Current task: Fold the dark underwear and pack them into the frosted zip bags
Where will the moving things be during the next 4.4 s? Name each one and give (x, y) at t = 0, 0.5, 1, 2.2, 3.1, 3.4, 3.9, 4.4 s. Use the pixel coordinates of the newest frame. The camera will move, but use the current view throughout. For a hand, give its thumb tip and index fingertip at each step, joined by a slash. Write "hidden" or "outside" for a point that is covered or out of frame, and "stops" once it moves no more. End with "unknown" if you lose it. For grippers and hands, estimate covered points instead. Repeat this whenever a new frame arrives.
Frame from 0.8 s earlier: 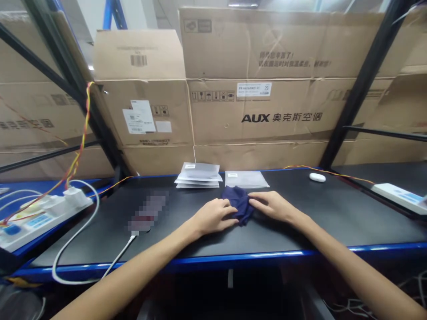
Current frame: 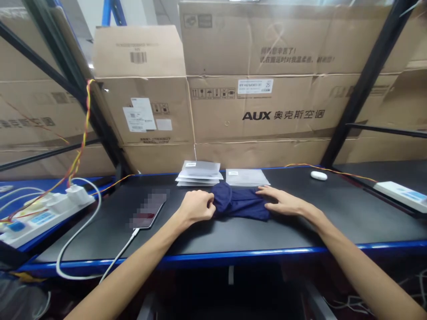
navy blue underwear: (239, 203) (237, 203) (231, 202) (232, 219) (236, 220) (237, 216) (237, 218) (234, 220)
left hand: (211, 204)/(210, 206) (221, 197)/(219, 197) (187, 204)/(190, 206) (186, 238)/(193, 244) (217, 197)/(221, 193) (217, 185)/(219, 186) (225, 198)/(227, 191) (227, 215)/(230, 197)
right hand: (265, 206)/(255, 193) (255, 209)/(250, 198) (261, 208)/(255, 198) (295, 232)/(286, 237) (267, 198)/(260, 196) (262, 184)/(260, 185) (252, 188)/(250, 186) (241, 215)/(233, 197)

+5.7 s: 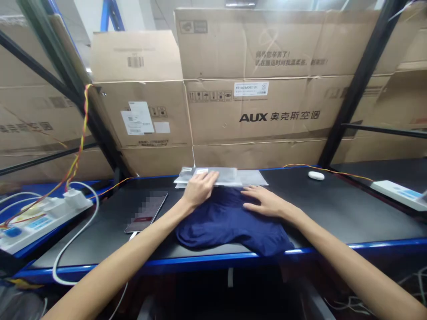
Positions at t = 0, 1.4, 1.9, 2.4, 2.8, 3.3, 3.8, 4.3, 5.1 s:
black underwear: hidden hidden hidden hidden hidden hidden hidden (228, 210) (227, 222)
frosted zip bag: (218, 176) (226, 197) (230, 196) (227, 194) (226, 193) (226, 192) (227, 192) (227, 191) (230, 190)
left hand: (210, 184)/(219, 174) (203, 208)/(205, 209) (204, 209)/(205, 210) (199, 203)/(202, 208) (195, 201)/(200, 205) (217, 214)/(227, 210) unknown
right hand: (245, 206)/(240, 193) (232, 205)/(227, 204) (211, 211)/(214, 212) (236, 208)/(234, 208) (255, 204)/(252, 205) (252, 203)/(253, 206) (251, 208)/(249, 210) (253, 204)/(255, 208) (254, 198)/(243, 198)

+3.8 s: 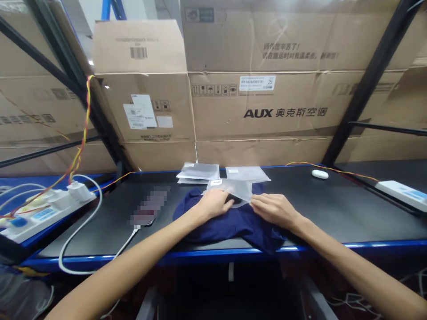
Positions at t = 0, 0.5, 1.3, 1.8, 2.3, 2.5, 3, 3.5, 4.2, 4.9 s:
black underwear: hidden (230, 206) (229, 219) (229, 217) (231, 209) (235, 195) (235, 200) (244, 191) (253, 197) (238, 203)
frosted zip bag: (230, 188) (230, 188) (233, 186) (243, 173) stops
right hand: (254, 205)/(251, 207) (256, 201)/(257, 205) (257, 195)/(245, 195) (265, 179)/(256, 177) (263, 181)/(256, 178) (262, 198)/(254, 193) (266, 213)/(256, 201) (270, 213)/(260, 200) (270, 203)/(261, 194) (268, 208)/(262, 194)

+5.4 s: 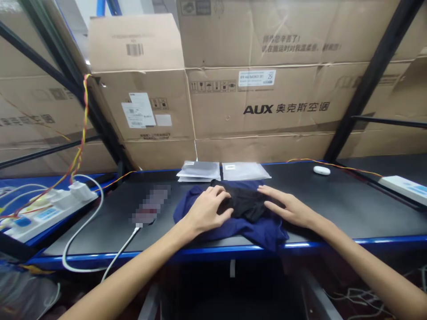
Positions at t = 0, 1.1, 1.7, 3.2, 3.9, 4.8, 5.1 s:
black underwear: (240, 202) (229, 200) (229, 205) (233, 206) (230, 208) (229, 208) (232, 212)
left hand: (229, 209)/(231, 199) (196, 193)/(202, 184) (196, 206)/(196, 206) (218, 178)/(218, 180) (225, 213)/(229, 195) (225, 214)/(229, 195) (211, 187)/(217, 179)
right hand: (266, 206)/(257, 192) (263, 207)/(257, 203) (276, 205)/(276, 206) (262, 185)/(260, 182) (241, 211)/(234, 195) unknown

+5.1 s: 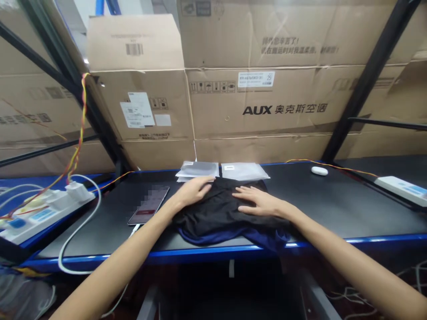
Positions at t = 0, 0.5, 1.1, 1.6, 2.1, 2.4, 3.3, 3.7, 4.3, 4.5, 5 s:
black underwear: hidden hidden hidden hidden hidden hidden hidden hidden hidden (234, 194) (235, 210)
frosted zip bag: (199, 168) (204, 166) (235, 189) (230, 190) (229, 189) (231, 189) (226, 187) (225, 185) (231, 183) stops
left hand: (210, 187)/(216, 179) (197, 169)/(203, 162) (215, 204)/(235, 192) (202, 199)/(206, 200) (202, 202)/(203, 203) (202, 202)/(202, 205) (192, 193)/(201, 192) (222, 202)/(233, 196) (227, 190)/(235, 183) (225, 193)/(235, 189) (212, 210)/(231, 210)
right hand: (240, 211)/(232, 195) (240, 207)/(233, 194) (257, 197)/(248, 193) (256, 190)/(248, 191) (219, 208)/(218, 205) (213, 206)/(213, 207) (255, 196)/(259, 201) (252, 195)/(257, 201) (252, 197)/(253, 201) (254, 194)/(257, 199) (257, 194)/(259, 199)

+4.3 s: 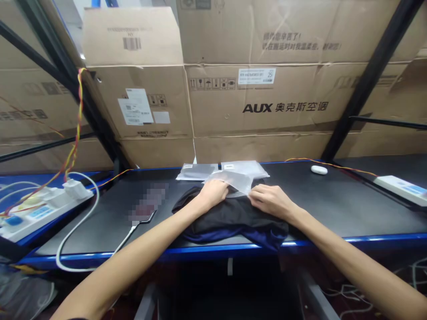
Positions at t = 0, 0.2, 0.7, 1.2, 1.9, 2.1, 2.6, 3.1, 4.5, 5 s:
black underwear: hidden (233, 193) (234, 209) (234, 210) (234, 209) (236, 205) (243, 199) (239, 192) (244, 192) (237, 198)
frosted zip bag: (230, 181) (230, 180) (229, 181) (228, 181) (245, 168) stops
left hand: (226, 189)/(234, 181) (224, 191)/(234, 188) (210, 208)/(230, 208) (208, 213)/(229, 211) (210, 210)/(232, 200) (215, 202)/(231, 194) (229, 206)/(243, 191) (218, 199)/(231, 197) (238, 182)/(238, 179) (212, 197)/(213, 196)
right hand: (251, 196)/(252, 199) (253, 193)/(256, 198) (256, 192)/(258, 197) (249, 193)/(238, 190) (265, 175)/(259, 172) (264, 174)/(258, 170) (259, 198)/(251, 190) (265, 205)/(256, 195) (264, 202)/(256, 192) (265, 200)/(258, 191)

